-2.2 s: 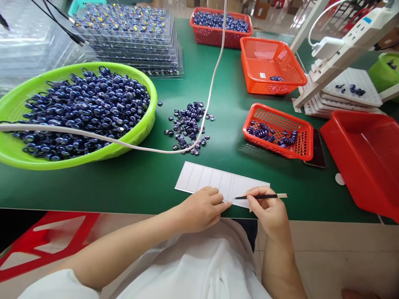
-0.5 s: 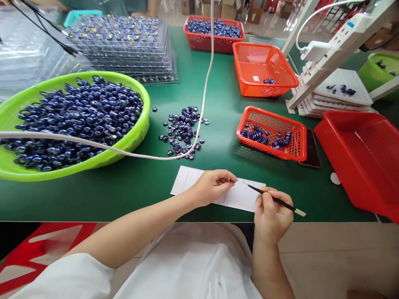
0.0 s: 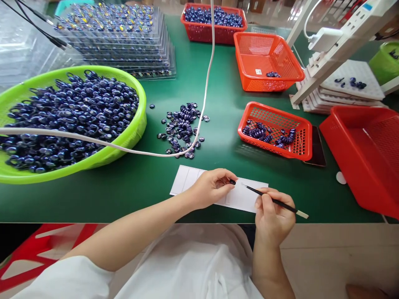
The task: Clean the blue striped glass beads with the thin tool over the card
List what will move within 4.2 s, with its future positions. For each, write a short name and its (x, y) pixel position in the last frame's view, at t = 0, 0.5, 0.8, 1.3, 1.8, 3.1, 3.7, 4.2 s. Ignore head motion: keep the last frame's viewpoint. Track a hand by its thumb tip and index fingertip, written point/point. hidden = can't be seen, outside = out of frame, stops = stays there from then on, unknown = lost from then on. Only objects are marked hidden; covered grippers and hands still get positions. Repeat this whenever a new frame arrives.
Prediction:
black tweezers with pale end: (276, 202) (270, 202) (268, 202) (268, 202) (267, 202) (269, 205) (268, 205) (263, 210)
right hand: (263, 193)/(270, 197) (255, 194)/(259, 197) (253, 195)/(258, 197) (253, 195)/(257, 197) (252, 195)/(255, 196) (253, 198)/(258, 199) (252, 199)/(257, 199) (248, 203)/(250, 201)

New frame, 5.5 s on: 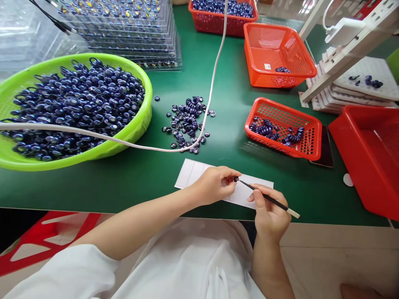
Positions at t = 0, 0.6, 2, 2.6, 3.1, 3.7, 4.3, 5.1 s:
black tweezers with pale end: (269, 198) (268, 199) (277, 199) (273, 195) (272, 193) (277, 198) (288, 204) (285, 201)
bunch of blue striped beads: hidden hidden hidden hidden (277, 136) (284, 129) (261, 169) (257, 165)
left hand: (234, 184)/(242, 178) (233, 184)/(241, 178) (282, 149)/(275, 127) (276, 144)/(278, 130) (273, 139)/(278, 133) (282, 137)/(290, 131) (257, 177)/(265, 169) (231, 180)/(234, 170)
right hand: (256, 192)/(258, 189) (254, 193)/(256, 191) (271, 194)/(263, 191) (268, 191)/(260, 189) (266, 189)/(259, 188) (270, 193)/(266, 191) (280, 198)/(281, 199) (279, 197)/(280, 196)

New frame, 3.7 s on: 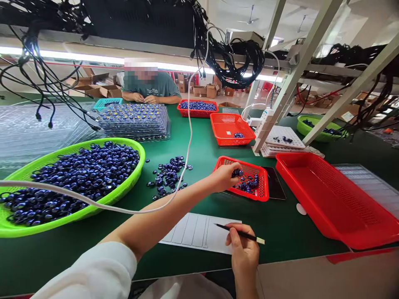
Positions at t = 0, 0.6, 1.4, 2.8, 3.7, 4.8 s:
black tweezers with pale end: (240, 233) (246, 237) (242, 233) (237, 223) (230, 236) (231, 235)
bunch of blue striped beads: (238, 174) (230, 209) (227, 206) stops
dark blue bead: hidden hidden hidden (207, 218) (194, 228) hidden
left hand: (235, 180)/(240, 175) (227, 218)/(233, 209) (204, 225)/(207, 215) (208, 223)/(208, 223) (200, 230)/(197, 231) (204, 237)/(198, 238)
right hand: (233, 229)/(232, 230) (239, 232)/(241, 234) (238, 231)/(239, 230) (234, 222)/(234, 223) (220, 234)/(222, 237) (220, 234)/(221, 237)

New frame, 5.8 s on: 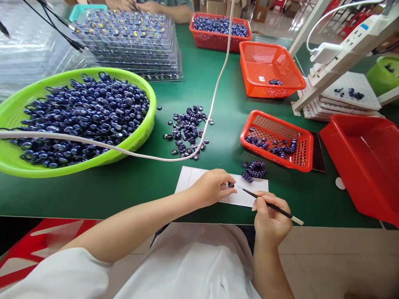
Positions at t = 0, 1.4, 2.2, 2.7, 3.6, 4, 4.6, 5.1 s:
black tweezers with pale end: (272, 207) (258, 194) (265, 214) (263, 213) (255, 217) (263, 212) (263, 209) (263, 209)
right hand: (259, 198)/(264, 200) (255, 192)/(256, 192) (250, 205)/(255, 204) (248, 205)/(253, 203) (242, 207)/(244, 205) (247, 205)/(251, 202) (248, 202)/(251, 200) (248, 201)/(252, 199)

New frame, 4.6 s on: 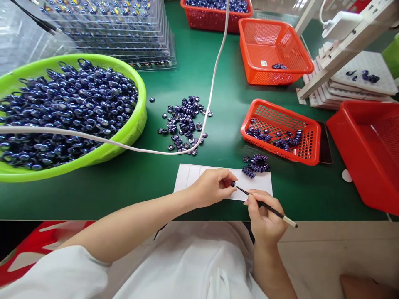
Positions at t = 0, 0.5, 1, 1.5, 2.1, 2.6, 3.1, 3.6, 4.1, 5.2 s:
black tweezers with pale end: (266, 206) (266, 206) (275, 207) (277, 207) (278, 205) (281, 199) (278, 197) (266, 188) (265, 180) (269, 183)
white lined card: (223, 183) (223, 183) (223, 183) (223, 183) (223, 183) (223, 183) (223, 183) (223, 183) (223, 186) (222, 192)
dark blue bead: (233, 184) (233, 184) (191, 141) hidden hidden hidden hidden hidden hidden hidden
short stack of blue beads: hidden hidden (249, 173) (251, 174) (250, 177) (250, 177) (253, 181) (246, 179) hidden (281, 176)
left hand: (236, 190)/(237, 183) (235, 190)/(238, 184) (200, 152)/(207, 139) (242, 172)/(245, 174) (233, 171)/(242, 172) (233, 178)/(241, 180) (243, 175)/(247, 176) (223, 172)/(232, 173) (222, 187)/(236, 181) (219, 187)/(235, 189)
right hand: (250, 198)/(254, 197) (250, 198)/(254, 196) (260, 199)/(265, 198) (263, 198)/(267, 198) (266, 196)/(269, 196) (270, 189)/(273, 189) (275, 193)/(274, 192) (265, 183)/(263, 184) (254, 176)/(255, 175) (254, 180)/(255, 180)

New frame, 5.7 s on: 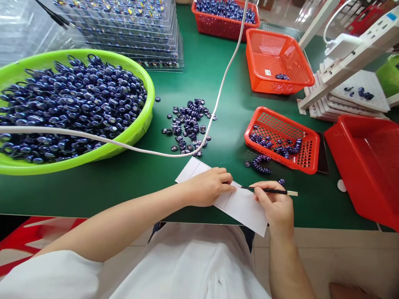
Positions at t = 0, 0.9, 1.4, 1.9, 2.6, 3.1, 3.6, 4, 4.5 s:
black tweezers with pale end: (270, 190) (271, 191) (269, 188) (269, 188) (279, 200) (275, 198) (276, 200) (271, 209) (268, 209)
left hand: (222, 190)/(236, 192) (223, 191)/(236, 191) (222, 190)/(236, 191) (222, 191)/(236, 192) (222, 187)/(236, 188) (241, 181)/(245, 179) (243, 190)/(243, 181) (247, 192)/(236, 181) (245, 192)/(234, 181)
right hand: (256, 187)/(256, 187) (257, 186)/(257, 187) (255, 185)/(255, 185) (254, 184)/(254, 185) (265, 193)/(266, 193) (266, 192)/(269, 194) (266, 194)/(269, 195) (255, 200)/(261, 199) (252, 202)/(258, 199)

